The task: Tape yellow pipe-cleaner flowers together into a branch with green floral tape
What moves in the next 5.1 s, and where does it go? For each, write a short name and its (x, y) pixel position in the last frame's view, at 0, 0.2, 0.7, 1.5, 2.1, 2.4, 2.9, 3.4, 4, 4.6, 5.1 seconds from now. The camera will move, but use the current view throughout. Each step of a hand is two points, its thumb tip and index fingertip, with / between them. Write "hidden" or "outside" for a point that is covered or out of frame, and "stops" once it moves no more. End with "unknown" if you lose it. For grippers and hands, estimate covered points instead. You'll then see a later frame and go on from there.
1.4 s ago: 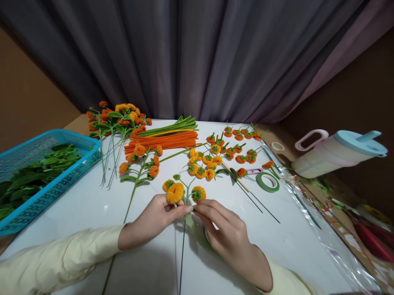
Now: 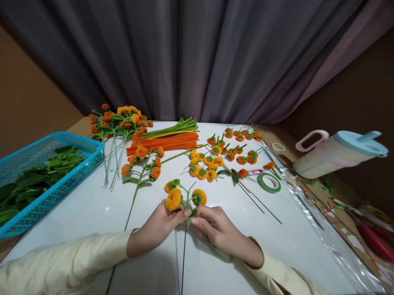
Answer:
yellow pipe-cleaner flower branch: (187, 210) (188, 210) (188, 207) (188, 206) (190, 210) (190, 209) (189, 210) (183, 224) (180, 217) (182, 212) (181, 210)
left hand: (195, 211)/(183, 218) (193, 209)/(181, 220) (193, 206)/(184, 212) (191, 204)/(185, 209) (195, 210)/(190, 215) (195, 208)/(193, 210) (178, 214)/(184, 193) (193, 201)/(164, 226) (207, 217)/(184, 235) (186, 220)/(186, 223) (187, 218)/(186, 219)
right hand: (191, 217)/(199, 230) (192, 217)/(191, 224) (191, 212)/(193, 222) (189, 210)/(193, 228) (191, 217)/(197, 233) (191, 217)/(193, 232) (192, 221)/(195, 235) (187, 227)/(184, 239) (182, 220)/(185, 241) (183, 222)/(173, 234) (182, 223)/(189, 239)

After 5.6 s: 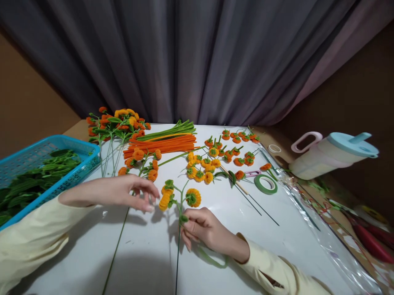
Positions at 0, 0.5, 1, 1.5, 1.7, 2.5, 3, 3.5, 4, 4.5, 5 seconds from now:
left hand: (154, 214)/(162, 206) (185, 209)/(183, 225) (186, 206)/(174, 226) (187, 205)/(174, 222) (187, 207)/(179, 221) (185, 207)/(179, 216) (187, 206)/(178, 223) (188, 213)/(186, 223) (187, 224)/(185, 233) (186, 229)/(191, 236) (182, 228)/(180, 231)
right hand: (184, 221)/(193, 233) (184, 217)/(182, 232) (195, 217)/(189, 215) (194, 209)/(190, 215) (194, 209)/(191, 217) (179, 217)/(189, 227) (184, 215)/(186, 215) (186, 210)/(192, 219) (188, 219)/(189, 218) (186, 220)/(189, 239) (186, 217)/(177, 225)

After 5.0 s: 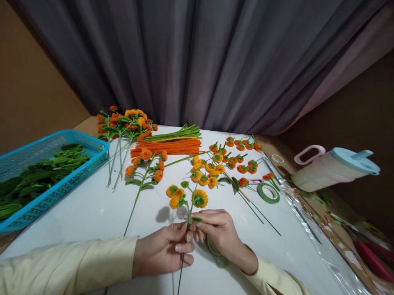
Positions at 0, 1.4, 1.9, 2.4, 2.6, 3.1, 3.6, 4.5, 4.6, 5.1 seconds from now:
yellow pipe-cleaner flower branch: (190, 213) (187, 232) (196, 216) (190, 216) (195, 217) (193, 223) (189, 221) stops
thin light-green floral tape roll: (217, 252) (216, 251) (217, 253) (220, 257) stops
left hand: (190, 229)/(187, 232) (193, 267)/(166, 264) (187, 225)/(193, 226) (186, 215)/(181, 227) (187, 215)/(185, 228) (189, 220)/(176, 226) (188, 219)/(175, 224) (192, 214)/(187, 215) (191, 215)/(185, 216) (194, 215)/(185, 219)
right hand: (194, 219)/(184, 226) (187, 246)/(192, 242) (195, 224)/(207, 243) (193, 219)/(202, 236) (194, 221)/(208, 237) (192, 228)/(207, 243) (190, 228)/(198, 240) (191, 227)/(187, 238) (192, 227)/(187, 238) (189, 228)/(183, 236)

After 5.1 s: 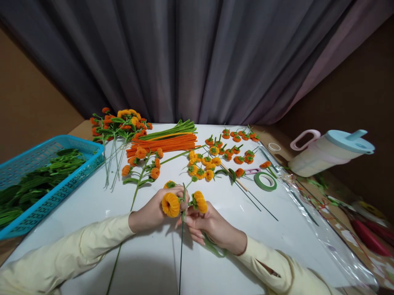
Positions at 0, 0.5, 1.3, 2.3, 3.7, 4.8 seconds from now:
yellow pipe-cleaner flower branch: (183, 212) (184, 210) (182, 201) (183, 201) (180, 203) (179, 205)
left hand: (188, 207)/(180, 212) (190, 203)/(185, 207) (184, 195)/(185, 185) (186, 197)/(188, 187) (190, 182)/(186, 191) (185, 204)/(183, 205)
right hand: (184, 220)/(179, 227) (185, 217)/(182, 229) (183, 210)/(199, 230) (183, 210)/(194, 230) (182, 213)/(188, 232) (180, 216)/(195, 235)

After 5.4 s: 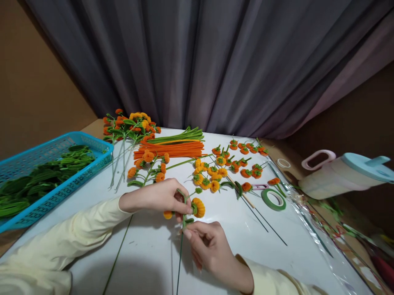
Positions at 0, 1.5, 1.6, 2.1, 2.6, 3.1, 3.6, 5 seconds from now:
left hand: (197, 213)/(189, 215) (188, 232)/(186, 220) (188, 232)/(185, 219) (187, 227)/(187, 214) (192, 217)/(186, 219) (192, 218)/(188, 227) (193, 218)/(187, 216) (181, 212)/(182, 208)

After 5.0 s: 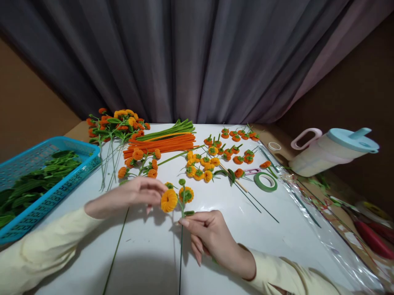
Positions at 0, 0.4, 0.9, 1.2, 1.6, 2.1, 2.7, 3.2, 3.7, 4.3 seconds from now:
yellow pipe-cleaner flower branch: (182, 209) (179, 209) (178, 213) (179, 210) (179, 210) (179, 210) (183, 209) (183, 219) (189, 221) (182, 216)
thin light-green floral tape roll: hidden hidden (215, 254) (211, 250) (211, 248) (210, 247) (209, 246) (208, 251) (208, 256) hidden
left hand: (171, 205)/(173, 201) (190, 198)/(180, 205) (186, 202)/(185, 210) (185, 212)/(185, 210) (186, 215)/(186, 213) (185, 216)/(185, 213) (188, 219)/(188, 215) (192, 228)/(185, 230) (191, 229)/(200, 227) (175, 213)/(172, 223)
right hand: (180, 219)/(186, 240) (174, 219)/(188, 245) (181, 228)/(185, 242) (178, 225)/(178, 238) (178, 224)/(173, 235) (179, 224)/(180, 238) (181, 226)/(181, 233) unknown

